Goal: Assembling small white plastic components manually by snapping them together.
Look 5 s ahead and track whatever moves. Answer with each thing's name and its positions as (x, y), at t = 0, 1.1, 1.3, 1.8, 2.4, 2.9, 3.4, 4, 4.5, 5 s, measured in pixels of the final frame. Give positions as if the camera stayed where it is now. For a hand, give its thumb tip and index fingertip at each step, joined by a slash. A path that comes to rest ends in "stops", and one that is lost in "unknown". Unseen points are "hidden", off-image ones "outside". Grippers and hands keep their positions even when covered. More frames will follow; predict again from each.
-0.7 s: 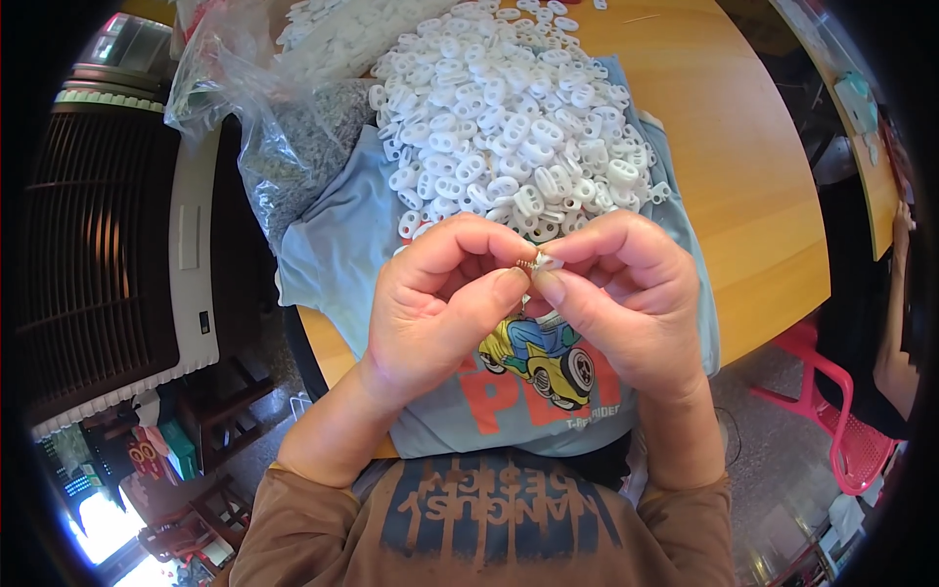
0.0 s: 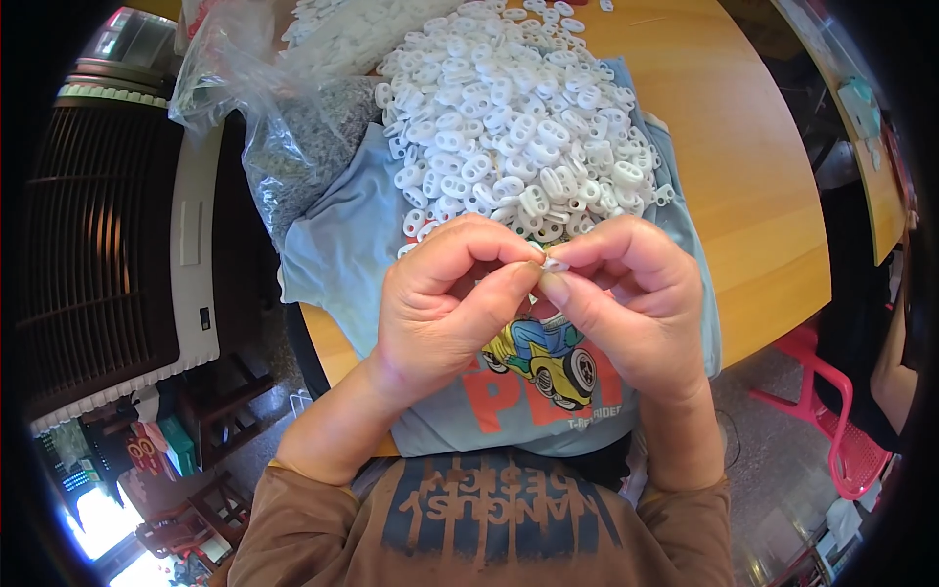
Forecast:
flat white plastic cord-lock insert: (555, 264) (549, 255) (536, 254) (472, 230) (459, 223) (466, 225) (480, 223) (492, 245) (489, 255) (505, 275)
small metal spring: (543, 263) (548, 246) (536, 247) (473, 223) (467, 223) (478, 224) (499, 216) (509, 244) (505, 254) (519, 274)
white plastic cord-lock housing: hidden hidden hidden hidden (531, 205) (498, 243) (497, 240) (511, 263) (511, 271) (524, 288)
left hand: (523, 276)/(535, 263) (530, 278)/(529, 258) (520, 276)/(521, 254) (457, 232)/(455, 231) (452, 231)/(448, 221) (459, 237)/(448, 216) (475, 238)/(461, 219) (481, 260)/(468, 243) (485, 275)/(466, 249) (502, 290)/(479, 269)
right hand: (556, 284)/(559, 268) (572, 263)/(563, 245) (572, 258)/(560, 240) (568, 219)/(571, 199) (555, 216)/(553, 204) (509, 251)/(503, 233) (505, 249)/(496, 223) (507, 269)/(511, 257) (508, 285)/(507, 266) (515, 296)/(524, 286)

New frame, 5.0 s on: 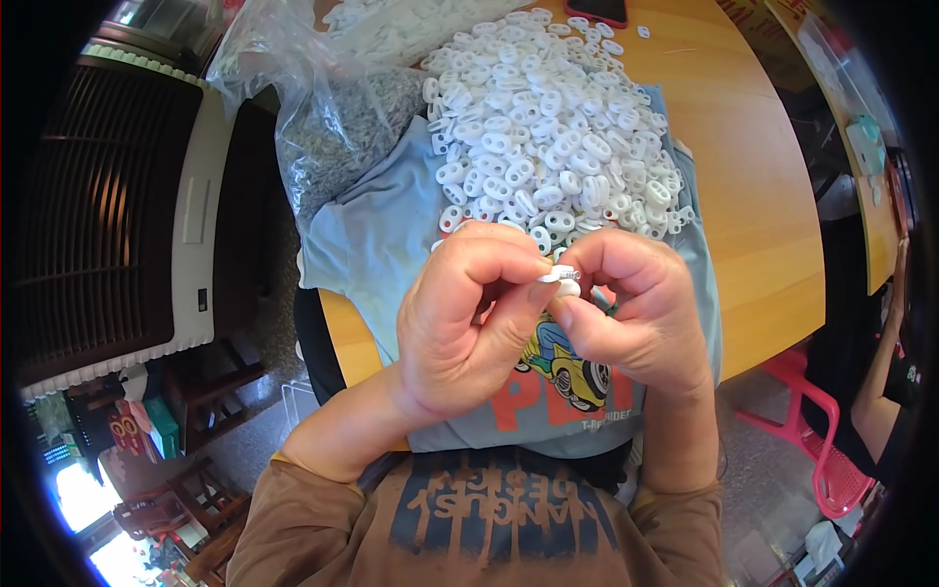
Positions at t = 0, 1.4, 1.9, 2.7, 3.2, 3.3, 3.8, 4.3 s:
flat white plastic cord-lock insert: (556, 274) (538, 241) (537, 262) (548, 286) (533, 319) (539, 351) (534, 454) (482, 392)
small metal spring: (569, 274) (546, 240) (546, 263) (557, 288) (539, 317) (544, 347) (536, 452) (480, 389)
white plastic cord-lock housing: (566, 289) (561, 270) (555, 298) (568, 313) (588, 396) (588, 431) (601, 498) (730, 368)
left hand: (550, 289)/(535, 267) (528, 257)/(519, 231) (524, 278)/(519, 247) (530, 297)/(525, 264) (514, 343)/(509, 315) (513, 368)/(510, 341) (514, 459)/(516, 452) (473, 397)/(471, 393)
right hand: (558, 295)/(566, 287) (564, 274)/(569, 247) (566, 289)/(572, 260) (564, 296)/(581, 267) (603, 388)/(621, 382) (610, 419)/(623, 421) (621, 485)/(636, 499) (731, 366)/(724, 368)

